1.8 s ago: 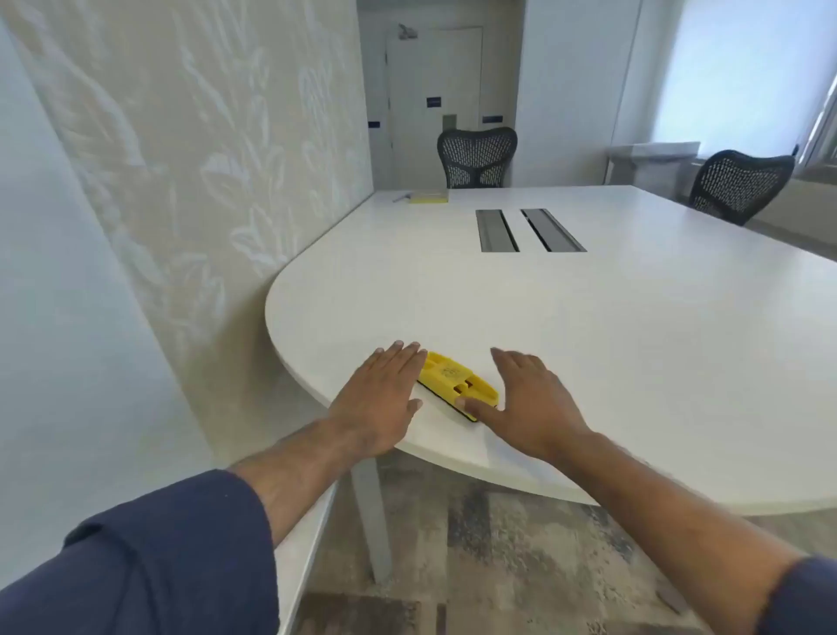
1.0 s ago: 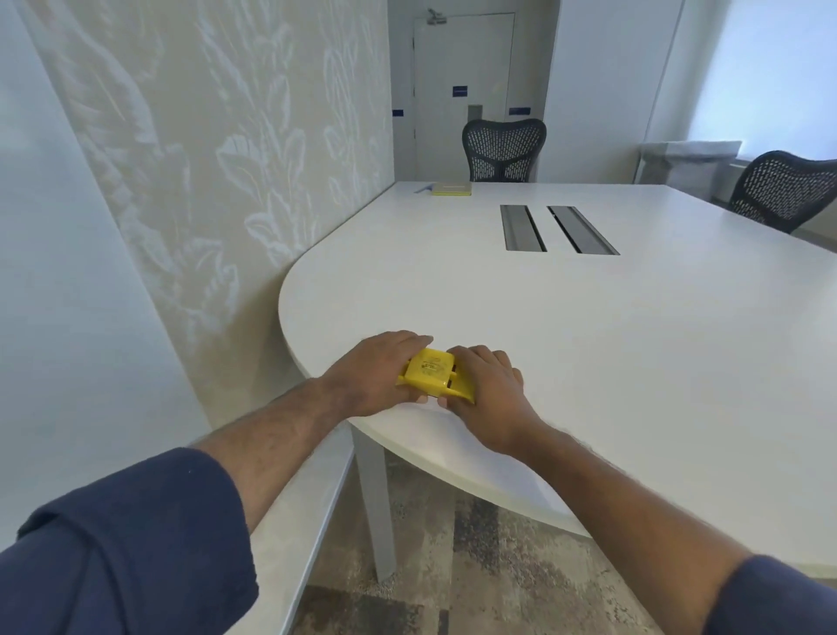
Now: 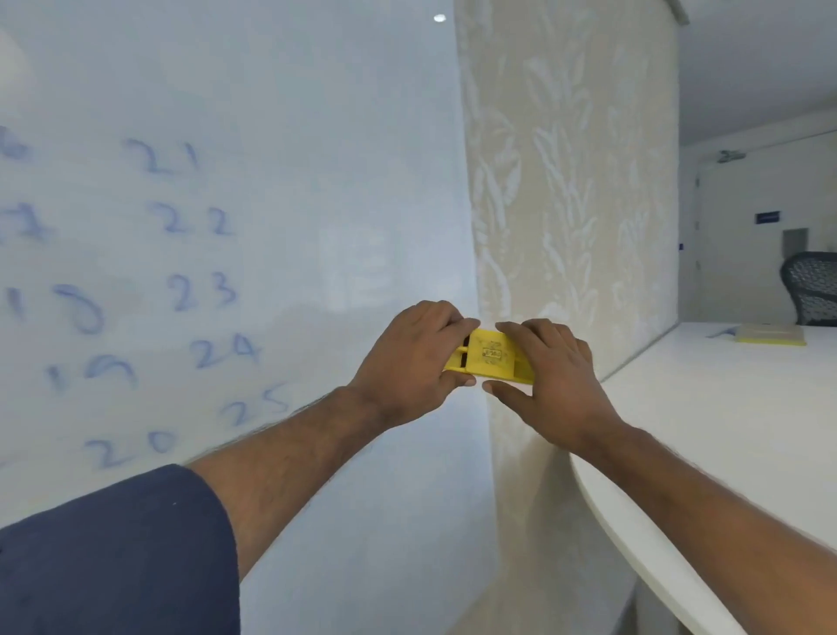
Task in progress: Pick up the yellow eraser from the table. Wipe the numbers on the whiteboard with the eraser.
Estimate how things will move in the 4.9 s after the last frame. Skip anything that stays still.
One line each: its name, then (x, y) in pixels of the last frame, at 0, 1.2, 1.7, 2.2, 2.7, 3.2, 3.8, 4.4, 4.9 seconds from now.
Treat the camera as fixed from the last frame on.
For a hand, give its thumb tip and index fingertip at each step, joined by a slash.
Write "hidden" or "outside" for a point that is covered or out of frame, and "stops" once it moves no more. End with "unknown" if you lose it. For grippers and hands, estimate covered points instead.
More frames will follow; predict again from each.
yellow whiteboard eraser: (490, 355) outside outside outside outside hidden hidden outside outside
left hand: (472, 375)/(468, 324) outside unknown
right hand: (485, 386)/(496, 327) outside outside unknown

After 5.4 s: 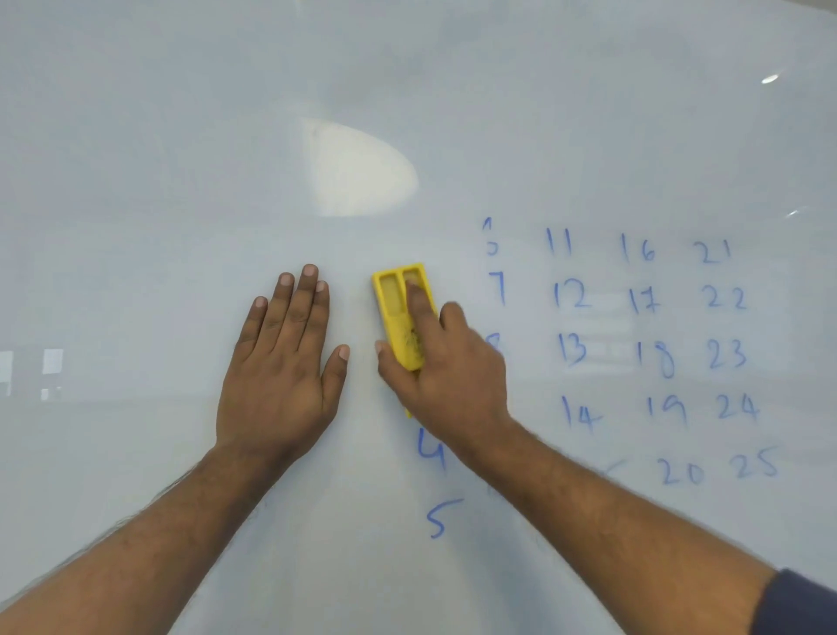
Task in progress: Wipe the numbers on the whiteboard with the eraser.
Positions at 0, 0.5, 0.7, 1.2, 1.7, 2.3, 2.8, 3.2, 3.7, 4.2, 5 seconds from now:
yellow whiteboard eraser: (411, 336) (450, 318) (417, 365) (441, 379) (458, 475) (427, 509) (445, 481) (508, 485) (507, 474) (522, 460) (514, 366)
left hand: (335, 345)/(311, 283) (321, 370)/(303, 311) (322, 383)/(303, 324) (320, 415)/(301, 356) (316, 430)/(299, 368) (313, 433)/(295, 372) (309, 436)/(292, 376) (309, 441)/(292, 381) (347, 445)/(322, 384) (407, 404)/(391, 342) (428, 359)/(407, 299)
right hand: (385, 342)/(420, 281) (425, 321)/(460, 276) (396, 377)/(428, 321) (419, 387)/(451, 329) (442, 487)/(461, 420) (414, 523)/(431, 458) (426, 492)/(451, 432) (489, 497)/(508, 438) (497, 489)/(511, 428) (506, 476)/(520, 415) (500, 383)/(520, 325)

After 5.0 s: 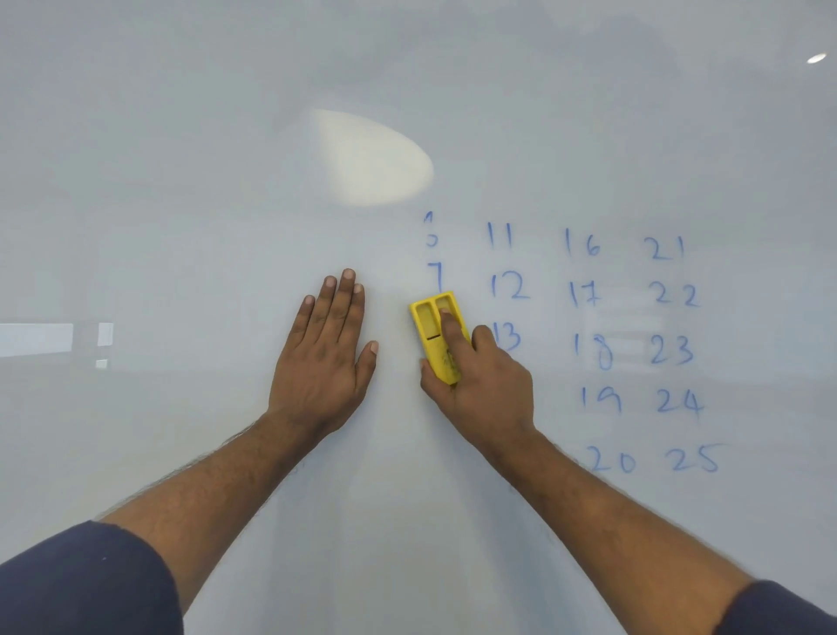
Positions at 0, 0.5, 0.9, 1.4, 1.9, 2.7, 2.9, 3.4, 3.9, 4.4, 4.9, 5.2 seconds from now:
yellow whiteboard eraser: (443, 350) (451, 324) (449, 282) (439, 247) (466, 241) (515, 278) (533, 257) (546, 306) (546, 347) (538, 403) (520, 440) (534, 403)
left hand: (367, 340)/(349, 285) (367, 337)/(350, 282) (372, 312)/(354, 260) (374, 313)/(354, 262) (376, 313)/(354, 262) (438, 297)/(422, 247) (437, 300)/(422, 249) (435, 323)/(418, 274) (433, 362)/(416, 313) (425, 379)/(416, 329) (427, 396)/(413, 347) (429, 406)/(412, 357)
right hand: (429, 364)/(452, 312) (432, 340)/(457, 290) (432, 289)/(459, 243) (424, 253)/(450, 205) (449, 250)/(474, 200) (509, 285)/(528, 237) (516, 262)/(542, 217) (531, 313)/(558, 271) (530, 354)/(553, 308) (526, 412)/(535, 363) (513, 449)/(523, 401) (522, 417)/(540, 370)

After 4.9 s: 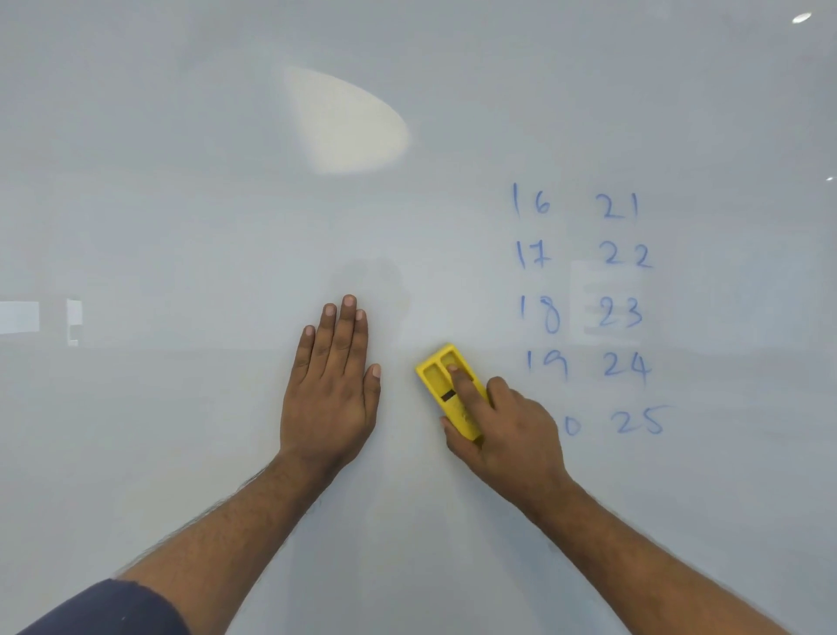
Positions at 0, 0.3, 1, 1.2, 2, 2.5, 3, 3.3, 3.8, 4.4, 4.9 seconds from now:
yellow whiteboard eraser: (460, 405) (475, 367) (465, 420) (477, 464) (567, 397) (580, 388) (567, 385) (532, 326) (559, 278) (543, 260) (555, 218)
left hand: (365, 362)/(349, 310) (367, 373)/(349, 321) (370, 386)/(350, 335) (372, 389)/(352, 338) (412, 369)/(399, 319) (431, 361)/(420, 309) (444, 311)/(430, 260) (447, 310)/(431, 258) (451, 301)/(434, 247) (460, 251)/(446, 199) (464, 226)/(449, 175)
right hand: (452, 414)/(465, 365) (462, 381)/(483, 334) (453, 439)/(464, 389) (478, 473)/(475, 423) (557, 409)/(562, 364) (574, 399)/(570, 353) (562, 387)/(560, 342) (523, 340)/(535, 295) (539, 296)/(557, 251) (531, 284)/(544, 239) (544, 233)/(563, 190)

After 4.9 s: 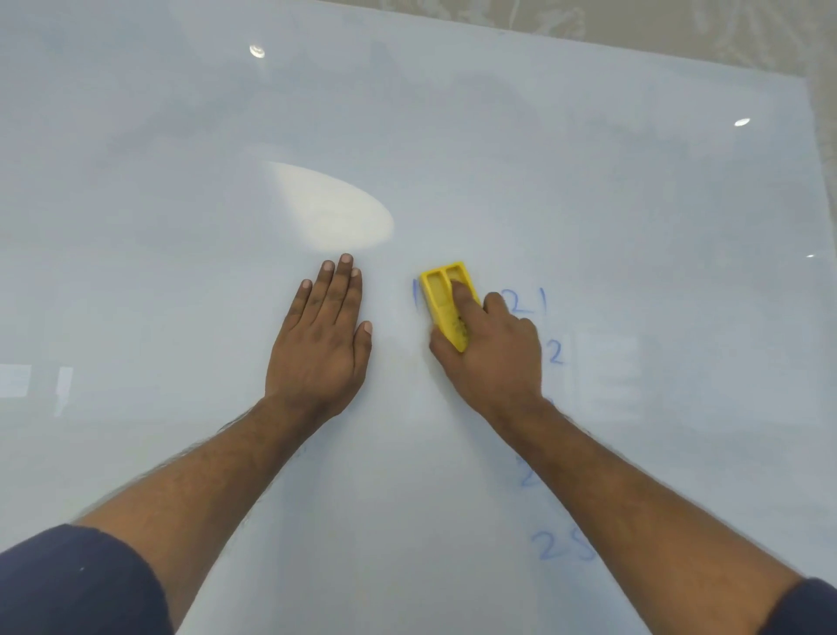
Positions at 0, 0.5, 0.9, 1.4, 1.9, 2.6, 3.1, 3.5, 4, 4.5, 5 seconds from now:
yellow whiteboard eraser: (452, 314) (463, 300) (507, 326) (543, 354) (537, 366) (553, 428) (527, 452) (562, 421) (584, 450) (604, 534) (532, 580)
left hand: (358, 321)/(346, 271) (359, 334)/(346, 283) (357, 342)/(347, 288) (411, 354)/(408, 297) (427, 370)/(419, 310) (442, 401)/(424, 345) (439, 425)/(421, 369) (437, 439)/(418, 384) (438, 460)/(419, 404) (438, 488)/(421, 427) (439, 501)/(422, 440)
right hand: (440, 329)/(461, 286) (444, 313)/(464, 270) (499, 337)/(520, 294) (532, 366)/(544, 324) (534, 379)/(544, 336) (547, 438)/(547, 389) (527, 466)/(526, 415) (545, 442)/(557, 394) (574, 460)/(586, 414) (593, 536)/(601, 481) (520, 592)/(516, 532)

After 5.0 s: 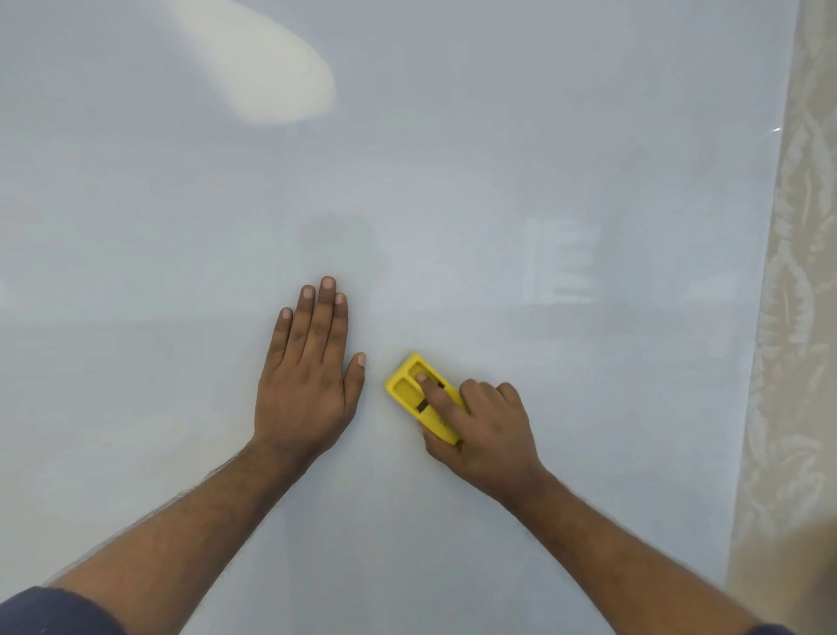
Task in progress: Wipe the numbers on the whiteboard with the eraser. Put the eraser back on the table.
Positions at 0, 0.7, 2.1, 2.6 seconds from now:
yellow whiteboard eraser: (438, 408) (545, 396) outside outside
left hand: (351, 349)/(330, 291) (458, 431)/(454, 354) outside outside
right hand: (428, 419)/(426, 371) (537, 412)/(541, 358) outside outside

